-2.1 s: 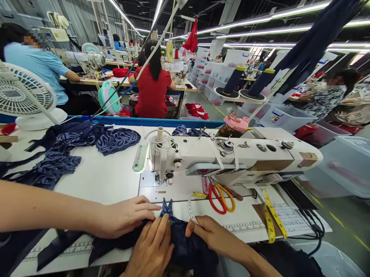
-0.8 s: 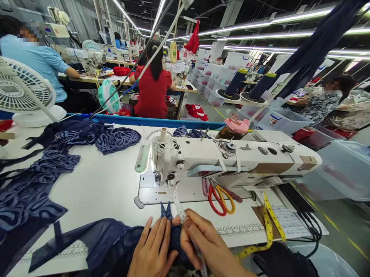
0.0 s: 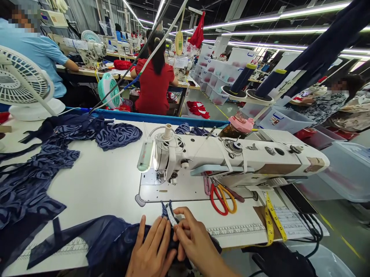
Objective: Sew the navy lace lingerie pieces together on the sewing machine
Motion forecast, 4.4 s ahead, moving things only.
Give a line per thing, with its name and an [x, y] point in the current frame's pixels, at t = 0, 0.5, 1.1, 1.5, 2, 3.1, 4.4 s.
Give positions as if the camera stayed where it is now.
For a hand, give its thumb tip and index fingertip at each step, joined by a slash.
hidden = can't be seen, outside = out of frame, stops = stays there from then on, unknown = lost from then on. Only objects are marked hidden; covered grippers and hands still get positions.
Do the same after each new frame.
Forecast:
navy lace bra: [127, 242] [127, 243] [127, 240] [127, 242] [125, 243] [125, 237] [126, 233]
yellow and white measuring tape: [173, 220] [172, 226] [170, 225] [175, 227] [169, 228] [169, 230] [170, 226]
left hand: [176, 245]/[173, 225] [172, 244]/[172, 227] [173, 243]/[173, 227] [171, 244]/[169, 227] [162, 243]/[167, 226] [163, 239]/[169, 220] [165, 238]/[170, 219]
right hand: [174, 224]/[173, 215] [168, 221]/[173, 213] [175, 235]/[174, 237] [175, 231]/[175, 237] [169, 233]/[166, 237] [167, 235]/[170, 238] [168, 236]/[170, 239]

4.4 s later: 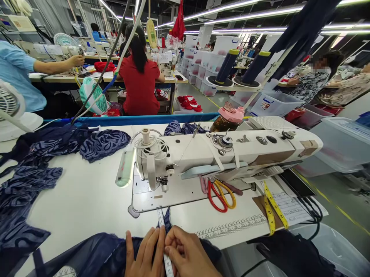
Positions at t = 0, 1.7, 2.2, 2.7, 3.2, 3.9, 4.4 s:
navy lace bra: [117, 254] [118, 252] [172, 254] [175, 259] [176, 252] [167, 256] [166, 262]
yellow and white measuring tape: [164, 239] [164, 231] [229, 221] [278, 213] stops
left hand: [162, 249]/[165, 229] [160, 245]/[166, 227] [160, 251]/[166, 232] [161, 254]/[167, 232] [166, 254]/[170, 233] [162, 222]/[160, 219] [163, 229]/[160, 238]

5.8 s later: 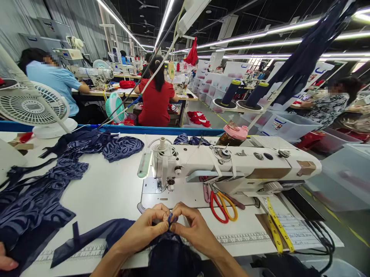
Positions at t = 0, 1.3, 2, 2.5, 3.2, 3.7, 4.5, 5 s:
navy lace bra: [168, 250] [166, 251] [170, 251] [157, 238] [160, 245] [159, 248] [161, 246] [160, 250]
scissors with red and yellow handles: [222, 205] [222, 205] [222, 205] [222, 205] [220, 205] [203, 234] [196, 230] [225, 212]
left hand: [174, 219]/[167, 233] [171, 215]/[174, 222] [174, 220]/[174, 224] [165, 214]/[163, 216] [167, 215]/[167, 216] [166, 215]/[168, 220] [168, 213]/[167, 222] [161, 213]/[162, 213]
right hand: [169, 224]/[171, 225] [174, 213]/[174, 214] [176, 210]/[181, 210] [307, 206]/[302, 206] [225, 207]/[224, 203] [203, 251]/[208, 242] [185, 240]/[203, 240] [226, 212]/[227, 207]

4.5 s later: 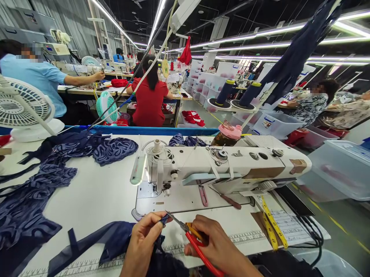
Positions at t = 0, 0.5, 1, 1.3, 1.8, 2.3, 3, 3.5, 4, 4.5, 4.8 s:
navy lace bra: [157, 258] [156, 261] [150, 253] [144, 236] [145, 236] [145, 242] [149, 249] [145, 246] [147, 246] [145, 248] [147, 261]
scissors with red and yellow handles: [194, 235] [222, 213] [229, 212] stops
left hand: [164, 220]/[164, 229] [156, 219]/[158, 219] [152, 216]/[151, 201] [117, 222]/[116, 201] [139, 207]/[145, 201] [143, 215]/[146, 215] [141, 217]/[143, 219] [143, 212]/[141, 220] [145, 214]/[148, 214] [142, 216]/[141, 230] [152, 231]/[141, 239]
right hand: [183, 247]/[202, 245] [223, 213]/[223, 208] [152, 231]/[155, 231] [164, 224]/[176, 225] [164, 224]/[174, 225] [149, 231]/[149, 227] [156, 221]/[153, 223] [162, 231]/[156, 227] [158, 221]/[158, 228] [161, 222]/[161, 231] [153, 228]/[155, 235]

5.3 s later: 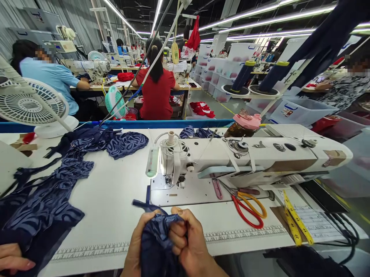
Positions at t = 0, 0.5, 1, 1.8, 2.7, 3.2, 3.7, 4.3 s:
navy lace bra: [159, 240] [168, 253] [175, 247] [163, 239] [161, 217] [166, 245] [167, 243] [168, 238]
left hand: [157, 213]/[159, 226] [171, 218]/[177, 223] [163, 232]/[156, 238] [161, 216]/[162, 224] [169, 234]/[163, 243] [159, 226]/[157, 235] [165, 208]/[159, 217] [163, 212]/[162, 217]
right hand: [176, 212]/[181, 224] [177, 221]/[182, 230] [178, 216]/[175, 223] [172, 237]/[175, 234] [173, 231]/[177, 240] [187, 219]/[188, 226] [187, 222]/[182, 222] [177, 222]/[178, 225]

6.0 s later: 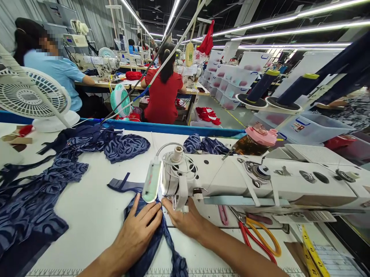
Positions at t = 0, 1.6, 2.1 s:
navy lace bra: [155, 235] [158, 235] [148, 247]
left hand: [152, 220]/[163, 213] [159, 216]/[163, 210] [154, 210]/[160, 209]
right hand: [172, 207]/[163, 204] [188, 229]/[170, 216] [180, 236]/[164, 227]

